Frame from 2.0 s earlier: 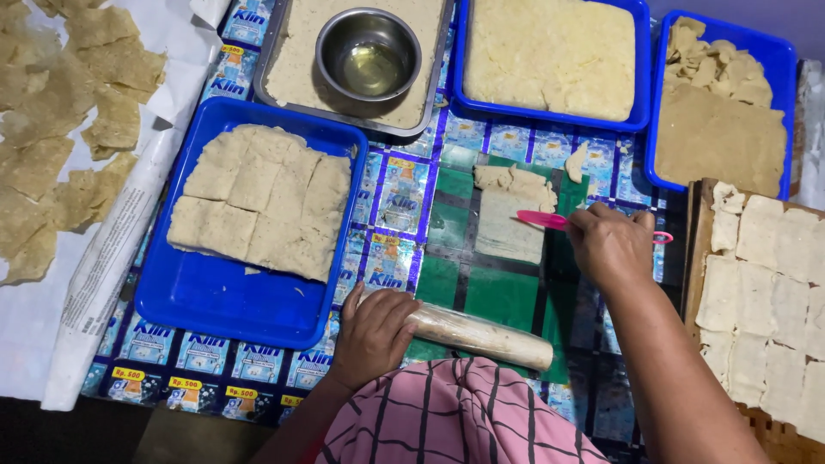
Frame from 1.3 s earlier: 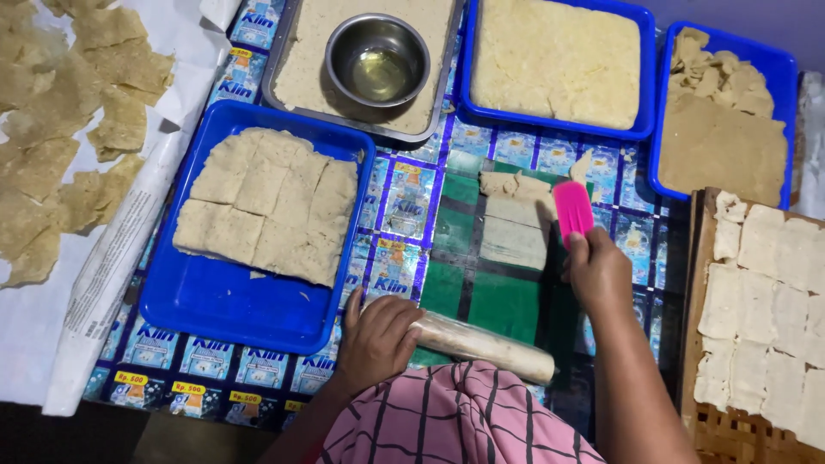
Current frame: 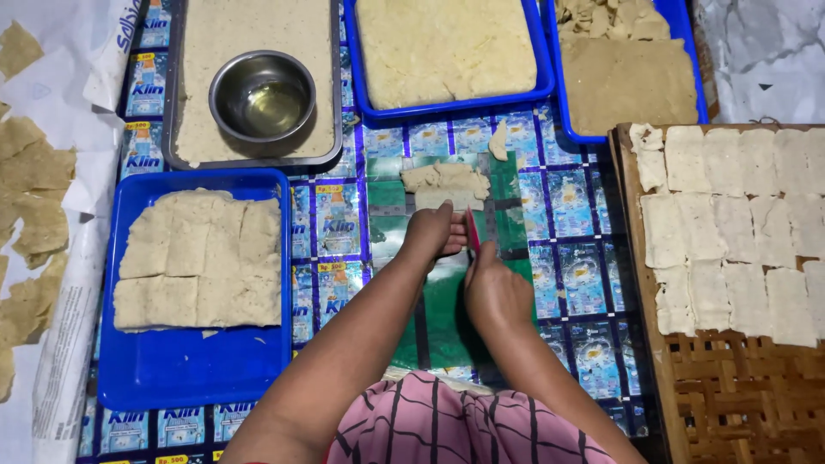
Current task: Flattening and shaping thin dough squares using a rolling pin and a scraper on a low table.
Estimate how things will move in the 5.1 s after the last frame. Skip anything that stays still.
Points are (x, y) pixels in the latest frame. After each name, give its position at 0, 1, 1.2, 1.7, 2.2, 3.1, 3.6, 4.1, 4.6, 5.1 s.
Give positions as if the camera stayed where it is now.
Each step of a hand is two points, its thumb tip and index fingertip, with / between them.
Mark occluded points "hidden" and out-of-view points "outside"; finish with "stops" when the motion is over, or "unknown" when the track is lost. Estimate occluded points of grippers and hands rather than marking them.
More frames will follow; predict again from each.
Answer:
pink plastic scraper: (474, 244) (497, 269) (482, 249) (484, 259) (469, 256) (509, 247) (588, 271) (821, 329) outside outside
thin dough square: (462, 232) (462, 232) (464, 229) (454, 234) (430, 231) (404, 238) (508, 270) (698, 319) outside outside
left hand: (450, 203)/(462, 219) (441, 202)/(454, 217) (439, 204)/(452, 219) (451, 223)/(448, 221) (413, 224)/(413, 219) (411, 224)/(409, 219) (501, 268)/(501, 256) (734, 335)/(661, 296) (585, 338)/(567, 300) (513, 333)/(504, 292)
right hand: (477, 267)/(485, 261) (498, 286)/(488, 297) (477, 273)/(473, 282) (483, 284)/(477, 298) (469, 276)/(461, 286) (479, 267)/(471, 282) (566, 278)/(541, 272) (783, 337)/(750, 325) outside outside

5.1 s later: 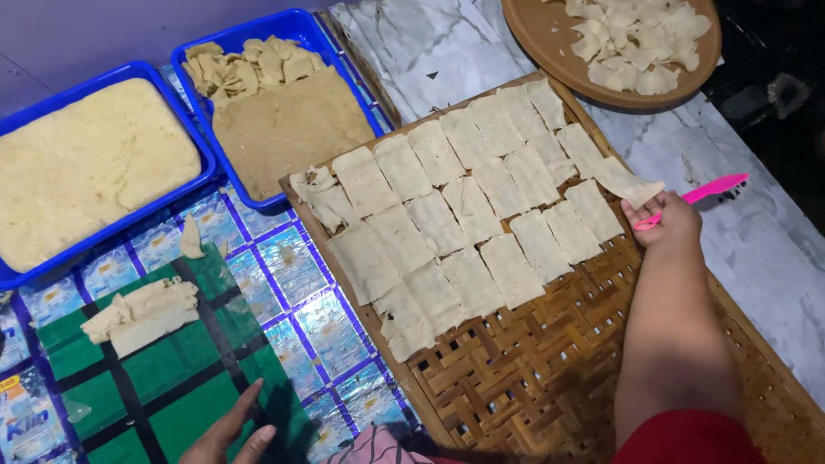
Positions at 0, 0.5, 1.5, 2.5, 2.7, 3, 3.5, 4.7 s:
pink plastic scraper: (697, 195) (700, 201) (572, 227) (246, 301) (207, 303) (161, 337) (193, 305) (294, 286)
wooden rolling pin: hidden hidden outside outside outside outside outside (74, 327)
thin dough square: (628, 182) (630, 191) (609, 231) hidden hidden hidden hidden hidden
left hand: (270, 433)/(259, 387) (274, 431)/(261, 382) outside outside outside outside outside (134, 322)/(120, 296)
right hand: (669, 193)/(656, 188) (676, 203)/(667, 199) (541, 248)/(537, 233) (242, 329)/(240, 299) (240, 343)/(212, 302) (173, 372)/(162, 341) (192, 327)/(196, 299) (198, 257)/(218, 253)

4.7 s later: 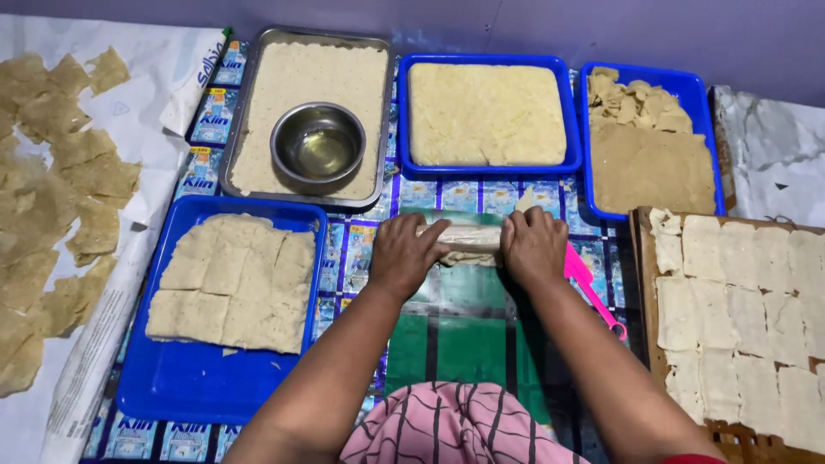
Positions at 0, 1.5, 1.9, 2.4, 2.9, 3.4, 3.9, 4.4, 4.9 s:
wooden rolling pin: (467, 237) (467, 269) (466, 282) (466, 281) (462, 308) (465, 288) (464, 308) (469, 311) (509, 363)
working piece of dough: (469, 255) (466, 258) (467, 270) (467, 273) (468, 289) (465, 294) (470, 286) (476, 296) (476, 296)
left hand: (447, 249)/(445, 223) (433, 242)/(422, 210) (434, 266)/(423, 233) (429, 260)/(421, 230) (428, 312)/(420, 273) (428, 260)/(418, 226) (431, 303)/(418, 266) (433, 315)/(439, 282) (520, 317)/(522, 282)
right hand: (504, 223)/(513, 228) (501, 231)/(521, 198) (506, 257)/(515, 230) (507, 246)/(516, 227) (500, 304)/(524, 271) (500, 250)/(512, 222) (502, 297)/(524, 266) (505, 341)/(509, 300) (513, 406)/(558, 377)

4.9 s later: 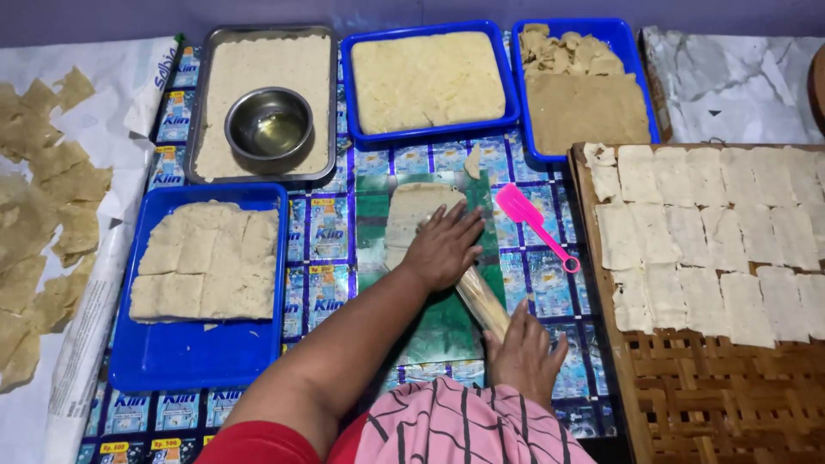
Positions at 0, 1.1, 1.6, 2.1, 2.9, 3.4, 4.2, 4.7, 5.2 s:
pink plastic scraper: (534, 222) (534, 222) (534, 222) (534, 222) (513, 232) (494, 246) (433, 242) (491, 263) (431, 263)
wooden rolling pin: (478, 296) (425, 229) (420, 231) (422, 248) (415, 321) (411, 324) stops
working piece of dough: (415, 222) (431, 208) (428, 204) (430, 211) stops
left hand: (480, 250)/(480, 219) (393, 215)/(378, 193) (386, 228)/(371, 201) (392, 270)/(379, 233) (384, 335)/(370, 302) stops
right hand: (489, 337)/(526, 302) (454, 209)/(480, 184) (453, 228)/(480, 193) (466, 250)/(473, 220) (535, 237)/(531, 240) (510, 245)/(511, 248) (445, 243)/(455, 242) (498, 258)/(505, 262) (443, 259)/(450, 260)

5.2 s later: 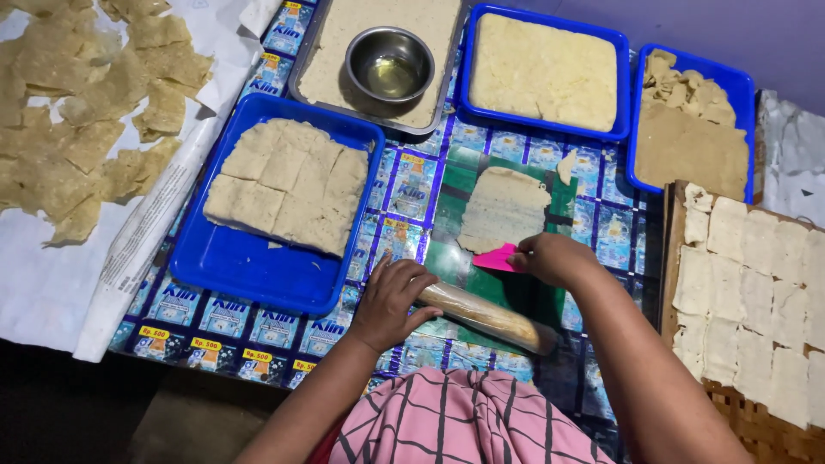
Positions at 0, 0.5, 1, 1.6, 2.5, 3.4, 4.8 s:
pink plastic scraper: (508, 259) (538, 186) (571, 209) (541, 207) (557, 181) (574, 283) (569, 287)
wooden rolling pin: (472, 311) (474, 313) (474, 303) (499, 229) (502, 223) (463, 321) (458, 323)
working piece of dough: (504, 210) (504, 210) (504, 210) (504, 210) (508, 194) (506, 206) (506, 206)
left hand: (443, 310)/(438, 277) (444, 313)/(438, 280) (444, 306)/(440, 270) (471, 237)/(478, 207) (484, 196)/(467, 201) (426, 315)/(434, 285) (430, 324)/(426, 286)
right hand: (518, 258)/(519, 262) (545, 204)/(541, 187) (582, 237)/(579, 212) (543, 212)/(552, 218) (556, 196)/(564, 194) (570, 297)/(575, 302) (568, 306)/(559, 284)

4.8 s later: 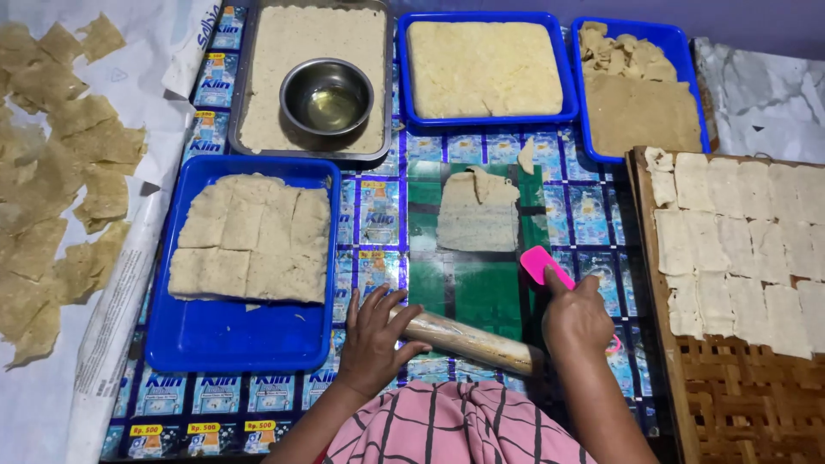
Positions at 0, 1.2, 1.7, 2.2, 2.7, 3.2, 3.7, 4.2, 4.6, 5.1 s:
pink plastic scraper: (557, 277) (523, 229) (473, 277) (467, 229) (460, 260) (461, 230) (454, 271) (457, 265) (458, 241) (511, 197)
right hand: (560, 296)/(547, 275) (527, 243)/(532, 239) (479, 292)/(485, 284) (469, 239)/(476, 240) (483, 277)/(472, 256) (484, 242)/(471, 228) (484, 293)/(468, 267) (474, 288)/(470, 264) (476, 259)/(470, 237) (518, 198)/(531, 215)

